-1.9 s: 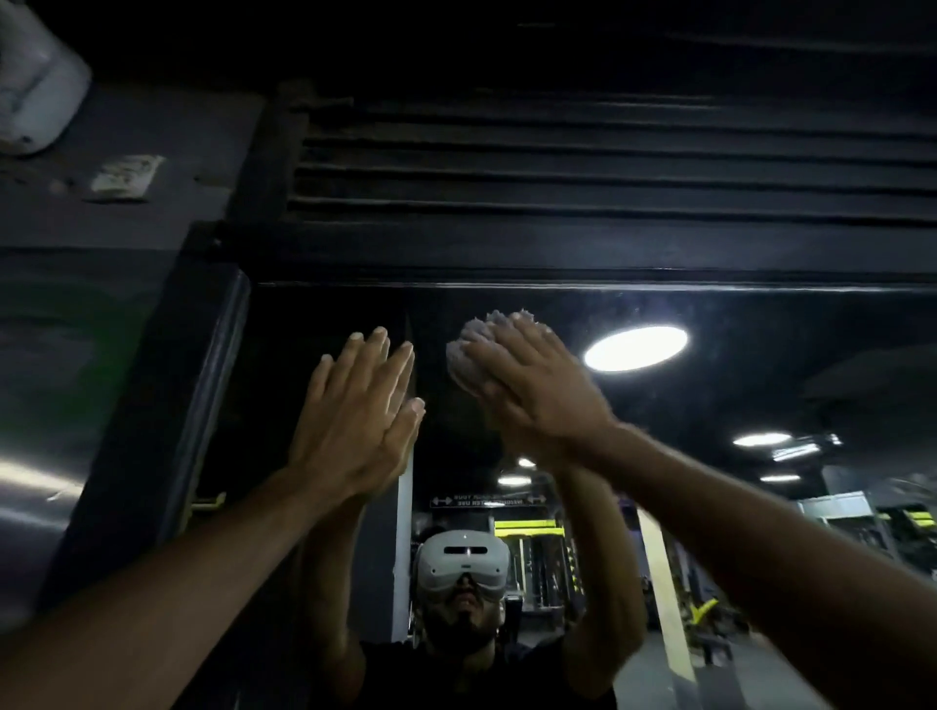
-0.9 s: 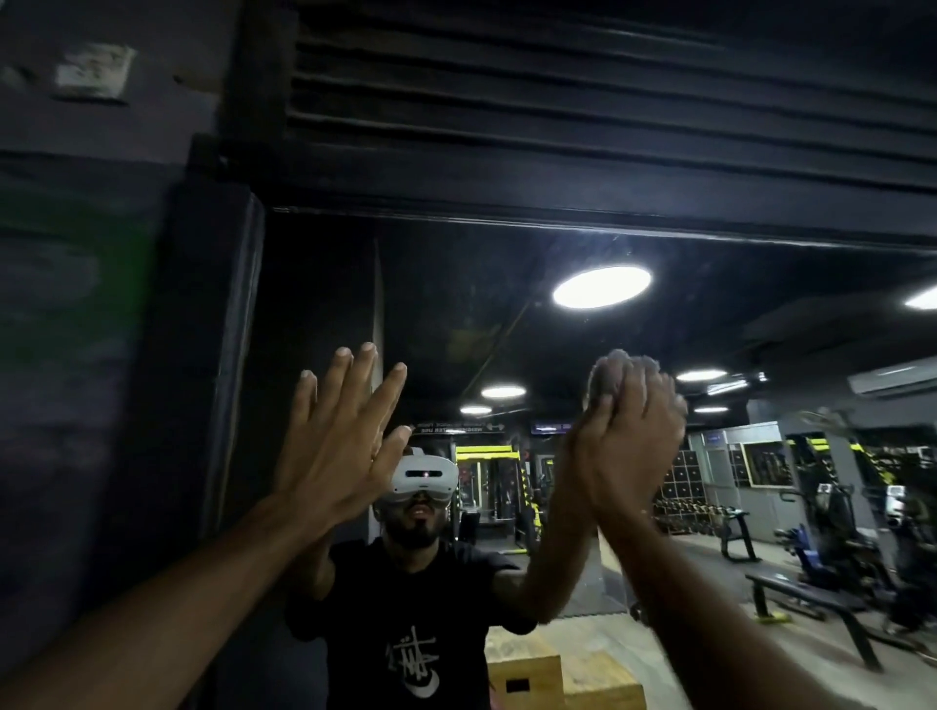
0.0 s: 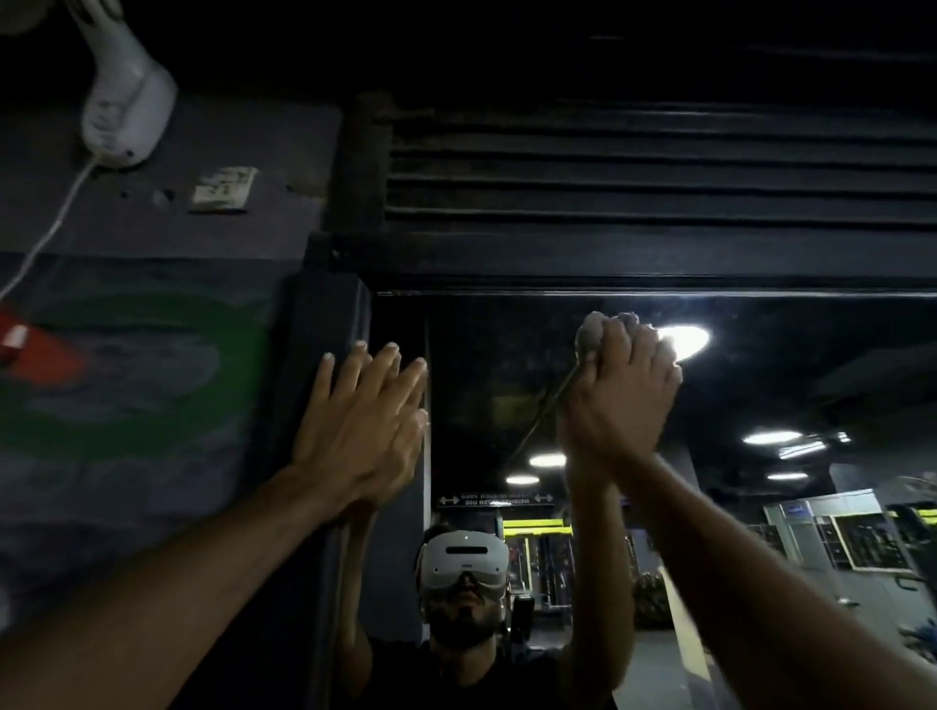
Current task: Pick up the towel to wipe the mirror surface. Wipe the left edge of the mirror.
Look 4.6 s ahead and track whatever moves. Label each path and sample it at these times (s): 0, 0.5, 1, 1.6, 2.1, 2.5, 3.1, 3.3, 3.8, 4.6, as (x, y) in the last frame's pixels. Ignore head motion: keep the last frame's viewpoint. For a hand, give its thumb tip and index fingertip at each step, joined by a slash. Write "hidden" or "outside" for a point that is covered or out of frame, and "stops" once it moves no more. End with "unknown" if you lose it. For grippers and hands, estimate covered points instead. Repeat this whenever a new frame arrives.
small gray towel: (612, 344) (536, 320) (428, 307) (464, 411) (437, 513) (455, 510) outside outside hidden outside
left hand: (420, 417)/(414, 359) (355, 389)/(332, 314) (331, 353)/(328, 304) (330, 441)/(336, 381) (328, 516)/(332, 441) (320, 560)/(323, 479) outside unknown
right hand: (596, 357)/(613, 327) (506, 335)/(536, 307) (399, 336)/(412, 288) (442, 457)/(456, 391) (410, 568)/(405, 493) (422, 561)/(433, 481) outside outside unknown

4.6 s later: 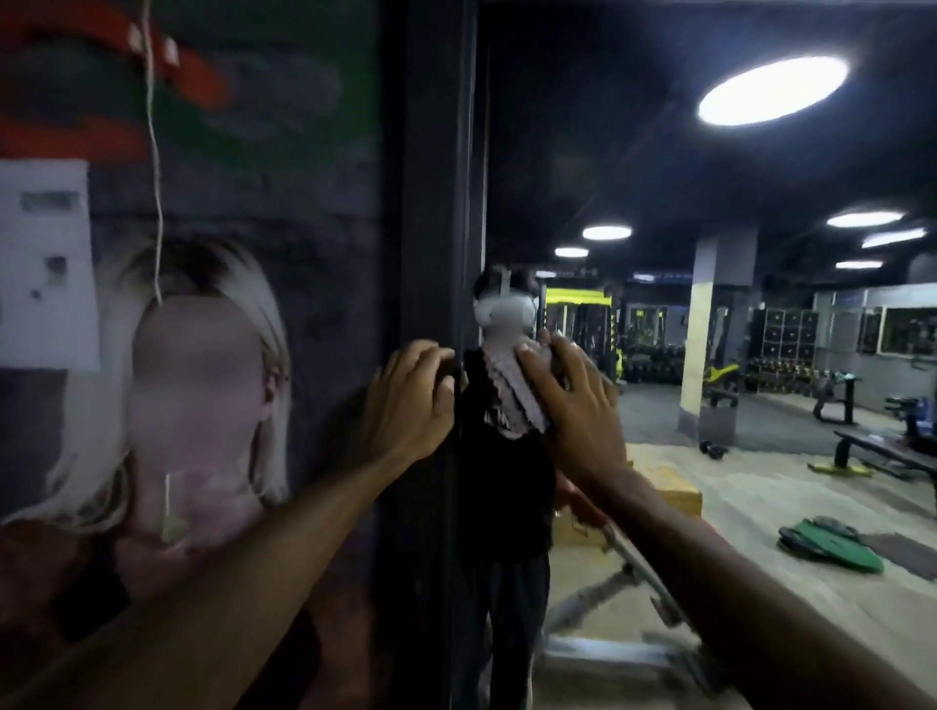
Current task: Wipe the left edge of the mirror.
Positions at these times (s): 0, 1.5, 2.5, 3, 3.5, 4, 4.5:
small gray towel: (520, 385) (514, 318) (560, 248) (583, 312) (640, 316) (713, 216) (706, 318)
left hand: (448, 381)/(450, 358) (450, 297)/(453, 244) (493, 250)/(502, 200) (524, 300)/(523, 244) (569, 289)/(571, 234) (582, 289)/(589, 233) (609, 354)/(617, 301)
right hand: (511, 415)/(521, 347) (499, 354)/(504, 302) (526, 274)/(553, 229) (565, 337)/(567, 293) (633, 336)/(635, 295) (714, 233)/(726, 188) (700, 342)/(712, 290)

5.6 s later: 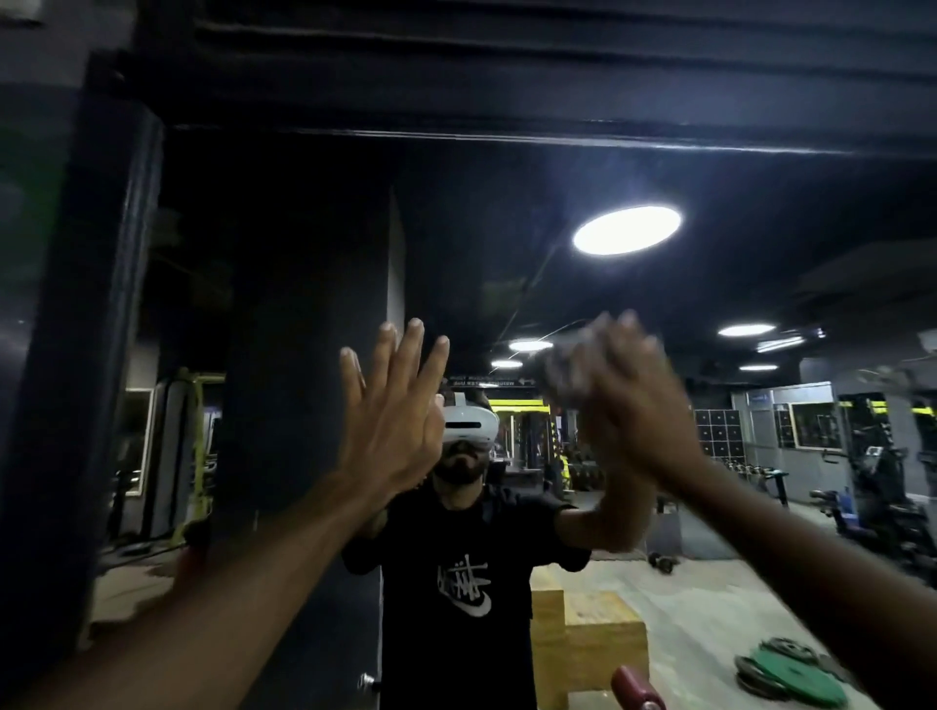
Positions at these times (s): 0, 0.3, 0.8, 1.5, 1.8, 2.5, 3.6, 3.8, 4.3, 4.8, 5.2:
small gray towel: (586, 366) (551, 381) (568, 509) (662, 271) (636, 481) (721, 305) (788, 481) (802, 300) (848, 402) (893, 275) (925, 378)
left hand: (431, 401)/(434, 337) (460, 388)/(462, 326) (495, 459)/(498, 394) (534, 384)/(528, 318) (574, 475)/(580, 407) (596, 423)/(595, 355) (695, 427)/(701, 359) (719, 354)/(701, 293) (747, 445)/(745, 378) (801, 387)/(790, 329) (816, 435)/(808, 373)
right hand: (583, 386)/(579, 340) (545, 408)/(538, 359) (571, 541)/(558, 480) (657, 282)/(667, 241) (647, 511)/(627, 449) (715, 328)/(739, 282) (784, 520)/(786, 453) (806, 311)/(814, 268) (865, 428)/(860, 365) (905, 291)/(917, 247) outside

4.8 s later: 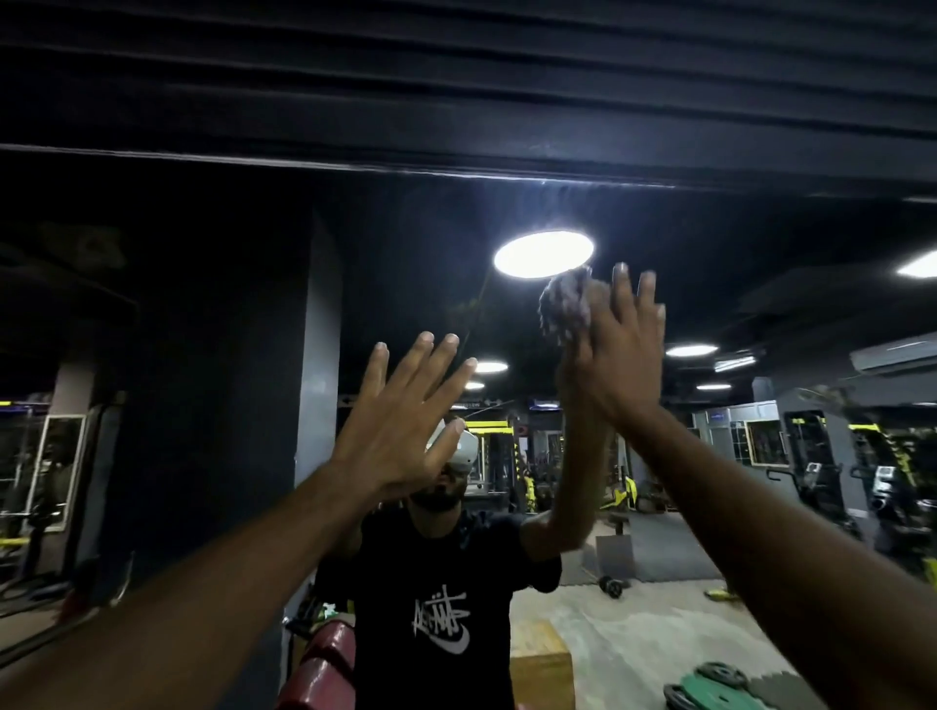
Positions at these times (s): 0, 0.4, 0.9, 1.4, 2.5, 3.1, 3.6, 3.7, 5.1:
small gray towel: (572, 305) (592, 411) (655, 383) (676, 324) (712, 474) (734, 420) (853, 466) (837, 483) (883, 438)
left hand: (457, 422)/(462, 360) (473, 473)/(474, 406) (527, 463)/(520, 396) (588, 420)/(581, 356) (642, 447)/(628, 385) (653, 462)/(642, 398) (671, 521)/(669, 456) (684, 522)/(682, 457) (820, 503)/(808, 436)
right hand: (579, 320)/(593, 276) (607, 438)/(608, 378) (656, 409)/(671, 352) (689, 355)/(692, 298) (704, 508)/(704, 446) (758, 437)/(738, 392) (870, 489)/(873, 449) (838, 507)/(849, 461) (903, 448)/(880, 408)

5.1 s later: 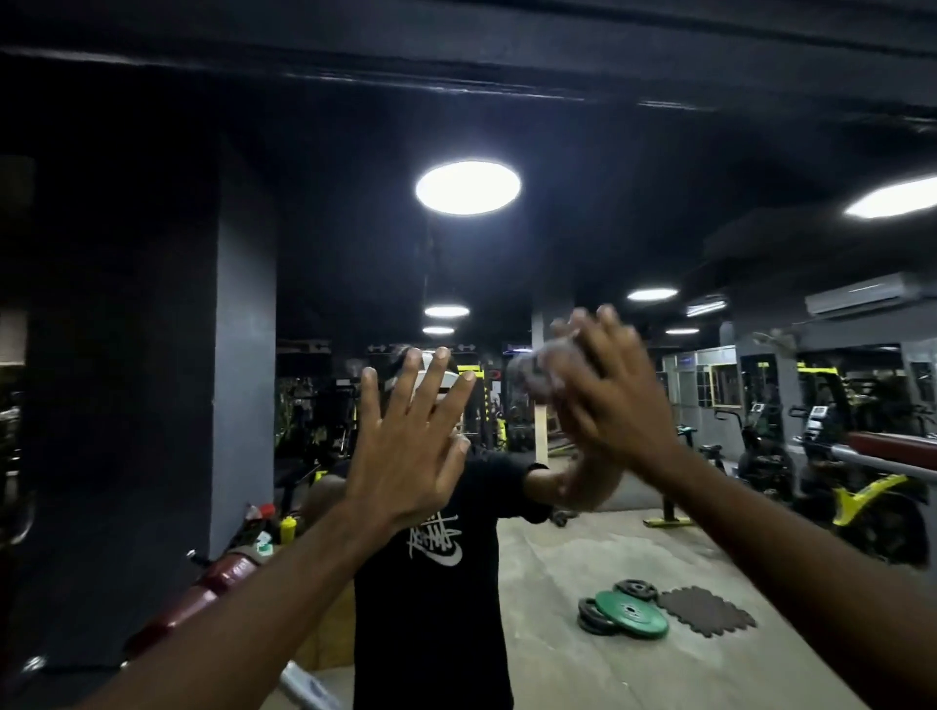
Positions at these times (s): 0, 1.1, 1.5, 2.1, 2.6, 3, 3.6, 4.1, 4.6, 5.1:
small gray towel: (546, 370) (644, 330) (684, 288) (719, 352) (756, 411) (761, 432) (870, 320) (872, 299) (796, 471) (765, 457)
left hand: (460, 437)/(460, 369) (558, 413)/(555, 350) (596, 393)/(594, 329) (630, 419)/(629, 358) (676, 412)/(674, 353) (705, 417)/(707, 353) (728, 377)/(722, 320) (762, 391)/(744, 333) (755, 436)/(752, 379) (690, 457)/(688, 395)
right hand: (557, 380)/(552, 339) (650, 340)/(646, 304) (695, 300)/(690, 267) (726, 356)/(718, 319) (754, 428)/(746, 387) (772, 455)/(765, 403) (852, 327)/(882, 287) (870, 312)/(873, 273) (789, 508)/(799, 454) (775, 486)/(758, 440)

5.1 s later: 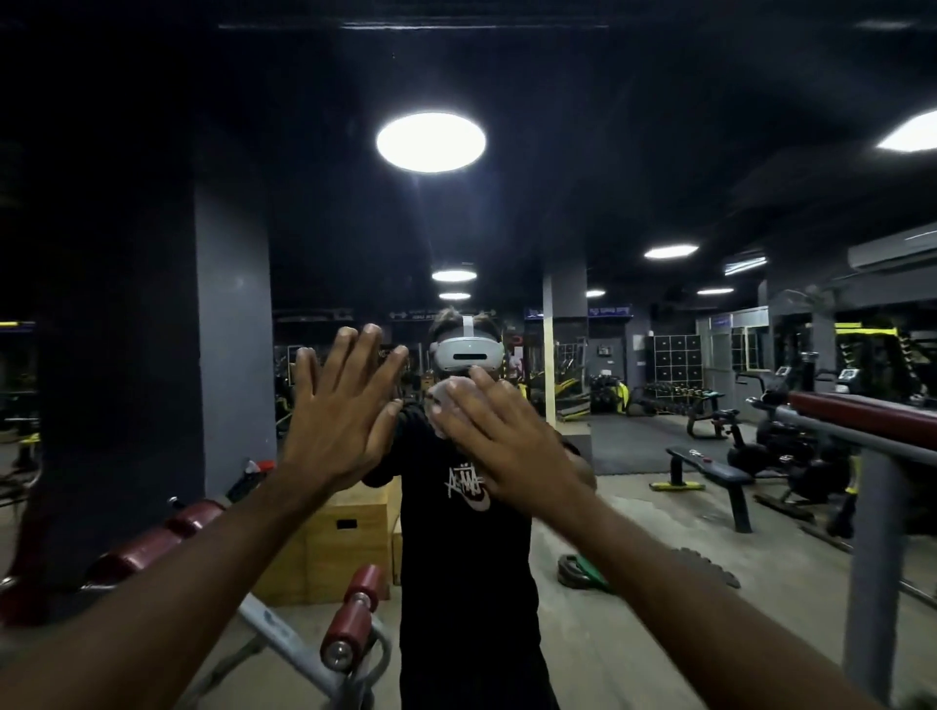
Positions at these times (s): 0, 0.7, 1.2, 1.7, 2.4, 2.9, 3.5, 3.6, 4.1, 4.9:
small gray towel: (463, 407) (654, 276) (665, 300) (702, 375) (809, 206) (810, 331) (875, 322) outside outside outside
left hand: (393, 407)/(392, 345) (527, 343)/(526, 287) (575, 351)/(573, 291) (613, 389)/(614, 328) (689, 321)/(684, 259) (706, 372)/(705, 312) (785, 341)/(778, 279) (794, 325)/(784, 265) (803, 368)/(801, 307) (888, 346)/(873, 284)
right hand: (482, 437)/(443, 390) (634, 298)/(652, 252) (655, 331)/(667, 276) (690, 419)/(698, 352) (799, 224)/(817, 181) (792, 364)/(819, 306) (857, 363)/(872, 305) outside outside outside

